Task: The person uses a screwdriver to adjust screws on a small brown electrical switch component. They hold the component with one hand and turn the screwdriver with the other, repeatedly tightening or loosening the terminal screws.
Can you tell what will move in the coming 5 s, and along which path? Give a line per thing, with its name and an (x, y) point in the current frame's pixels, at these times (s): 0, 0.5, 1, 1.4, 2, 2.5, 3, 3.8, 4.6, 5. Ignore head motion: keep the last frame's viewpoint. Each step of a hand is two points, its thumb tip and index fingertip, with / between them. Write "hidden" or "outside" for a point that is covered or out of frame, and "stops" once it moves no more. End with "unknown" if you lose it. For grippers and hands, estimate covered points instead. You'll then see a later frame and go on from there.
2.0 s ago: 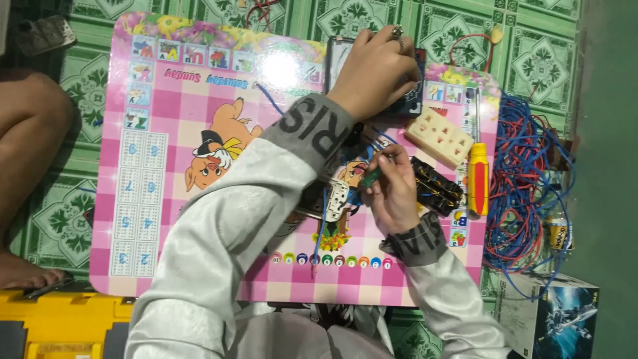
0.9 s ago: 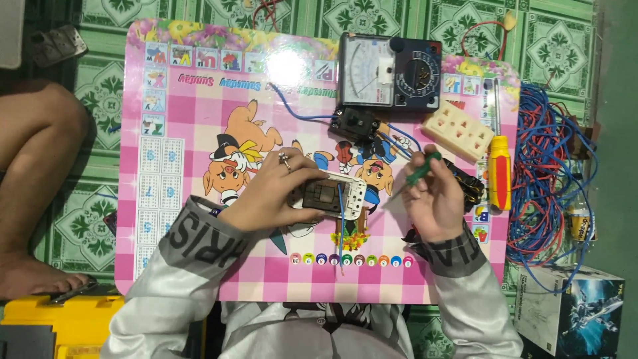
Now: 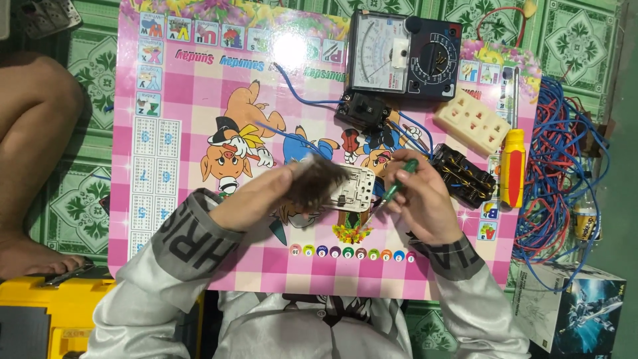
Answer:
green-handled screwdriver: (393, 187) (351, 208) (409, 180) (427, 165) (416, 211) (397, 215) (395, 236) (384, 231) (395, 196) (394, 196)
brown switch component with blue wire: (317, 181) (313, 158) (302, 147) (329, 194) (337, 214) (277, 160) (323, 205) (321, 193) (319, 205) (314, 214)
white socket faceplate: (341, 187) (341, 187) (341, 187) (326, 183) (329, 179) (263, 134) (255, 124) stops
small copper contact piece: hidden (321, 203) (378, 163) (367, 164) stops
left hand: (282, 167)/(326, 177) (289, 156)/(326, 149) (280, 150)/(309, 132) (342, 219)/(348, 196) (331, 208)/(345, 200) (287, 168)/(282, 145) (314, 217)/(324, 195) (319, 209)/(326, 188) (321, 214)/(330, 192) (328, 220)/(326, 200)
right hand: (399, 172)/(394, 153) (340, 209)/(340, 195) (385, 175)/(399, 143) (446, 172)/(440, 153) (450, 206)/(436, 205) (418, 214)/(406, 206) (397, 248)/(415, 235) (381, 242)/(399, 229) (392, 189)/(394, 180) (392, 193)/(385, 184)

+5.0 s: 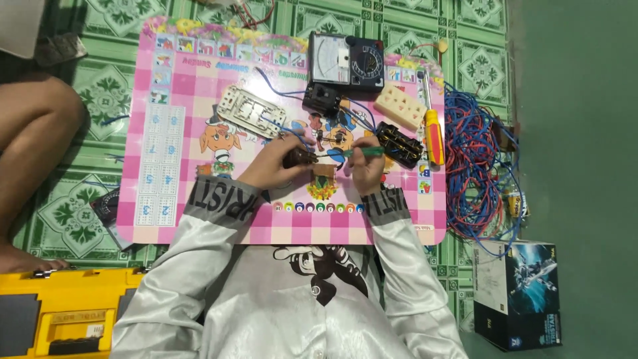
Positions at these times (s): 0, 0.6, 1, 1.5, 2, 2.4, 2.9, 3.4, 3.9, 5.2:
green-handled screwdriver: (357, 153) (352, 144) (352, 142) (357, 142) (360, 146) (358, 146) (362, 146) (361, 145) (425, 143) (464, 147)
brown switch component with blue wire: (300, 158) (299, 158) (299, 153) (296, 153) (299, 154) (297, 154) (299, 153) (297, 152) (227, 104) (143, 67)
pink cartoon lap table: (289, 132) (289, 132) (289, 132) (289, 132) (289, 132) (289, 132) (289, 132) (289, 132) (289, 132) (307, 135)
left hand: (311, 169)/(308, 153) (312, 173)/(311, 148) (311, 164)/(303, 151) (308, 164)/(302, 143) (311, 165)/(302, 149) (310, 164)/(300, 149) (310, 164)/(302, 146) (304, 148)/(294, 128) (218, 81)/(201, 75) (157, 60)/(146, 56)
right hand: (355, 147)/(350, 147) (353, 136)/(344, 141) (353, 130)/(348, 137) (358, 131)/(353, 139) (363, 135)/(357, 145) (363, 134)/(357, 143) (364, 135)/(358, 143) (391, 136)/(381, 139) (477, 137)/(470, 126) (461, 137)/(453, 135)

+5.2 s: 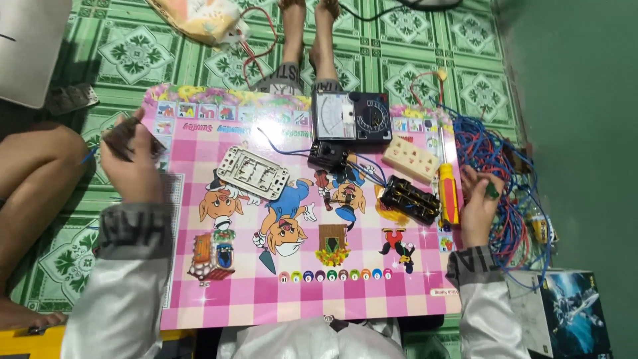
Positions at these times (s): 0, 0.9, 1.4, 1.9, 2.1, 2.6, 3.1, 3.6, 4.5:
green-handled screwdriver: (490, 190) (475, 67) (450, 31) (460, 173) (440, 274) (408, 248) (394, 249) (388, 245) (405, 245)
brown switch component with blue wire: (128, 140) (317, 102) (329, 155) (341, 207) (345, 283) (330, 266) (334, 253) (327, 253) (330, 257)
left hand: (142, 131)/(132, 126) (350, 85)/(368, 78) unknown
right hand: (486, 180)/(476, 176) (474, 39)/(477, 40) (454, 9)/(449, 2) (452, 164)/(452, 149) (440, 291)/(433, 277) (400, 254)/(392, 248) (389, 249)/(388, 250) (385, 252)/(387, 242) (403, 247)/(401, 237)

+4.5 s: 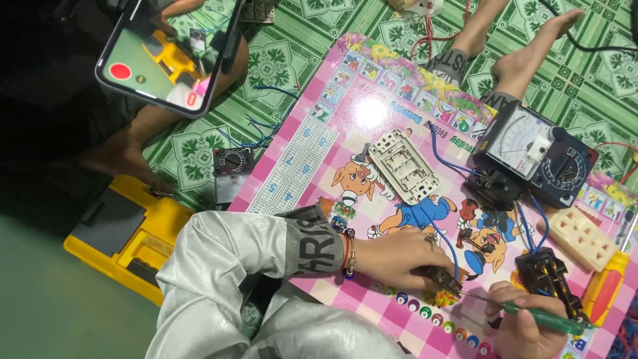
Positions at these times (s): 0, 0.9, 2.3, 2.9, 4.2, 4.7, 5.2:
green-handled screwdriver: (524, 313) (533, 307) (520, 305) (517, 315) (483, 344) hidden hidden
brown switch component with blue wire: (442, 279) (447, 281) (442, 272) (441, 275) (434, 271) (432, 263) (437, 266)
left hand: (430, 289)/(445, 278) (435, 287)/(452, 279) (419, 271)/(446, 266) (419, 270)/(450, 269) (411, 270)/(442, 268) (418, 265)/(441, 261) (427, 268)/(447, 262)
right hand: (520, 314)/(524, 303) (538, 307)/(534, 297) (515, 305)/(517, 299) (509, 316)/(514, 310) (457, 338)/(460, 336) unknown

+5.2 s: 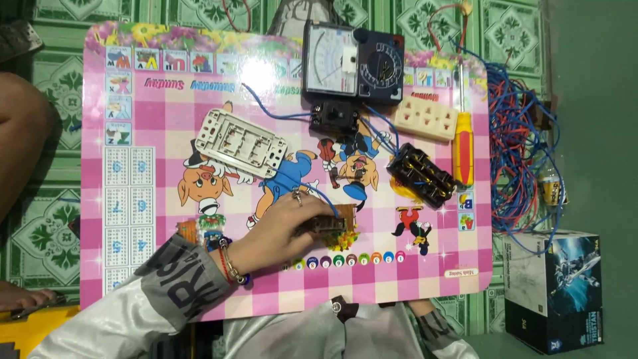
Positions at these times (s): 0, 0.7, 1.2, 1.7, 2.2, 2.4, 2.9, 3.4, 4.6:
green-handled screwdriver: hidden (469, 249) (397, 235) (396, 250) (396, 250) (396, 242) (393, 211) (390, 210) (389, 197)
brown switch component with blue wire: (326, 224) (333, 217) (332, 232) (332, 231) (333, 230) (334, 228) (324, 215) stops
left hand: (318, 232)/(334, 215) (330, 228)/(342, 209) (325, 232)/(338, 222) (325, 232)/(339, 220) (321, 230)/(338, 219) (321, 230)/(339, 215) (317, 222)/(331, 205) stops
right hand: outside/(406, 350) (450, 264)/(443, 246) (387, 232)/(396, 233) (390, 251)/(392, 249) (392, 253)/(391, 250) (392, 243)/(391, 240) (390, 210)/(389, 211) (388, 209)/(390, 208) (376, 199)/(404, 179)

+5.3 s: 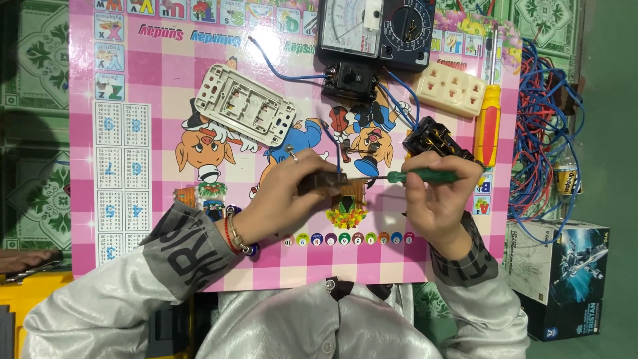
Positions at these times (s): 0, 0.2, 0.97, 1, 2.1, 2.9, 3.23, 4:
right hand: (411, 170)/(432, 164) (414, 174)/(430, 167) (421, 162)/(427, 152) (422, 164)/(429, 151) (425, 166)/(422, 157) (421, 185)/(421, 156) (415, 182)/(416, 159) (412, 166)/(409, 158)

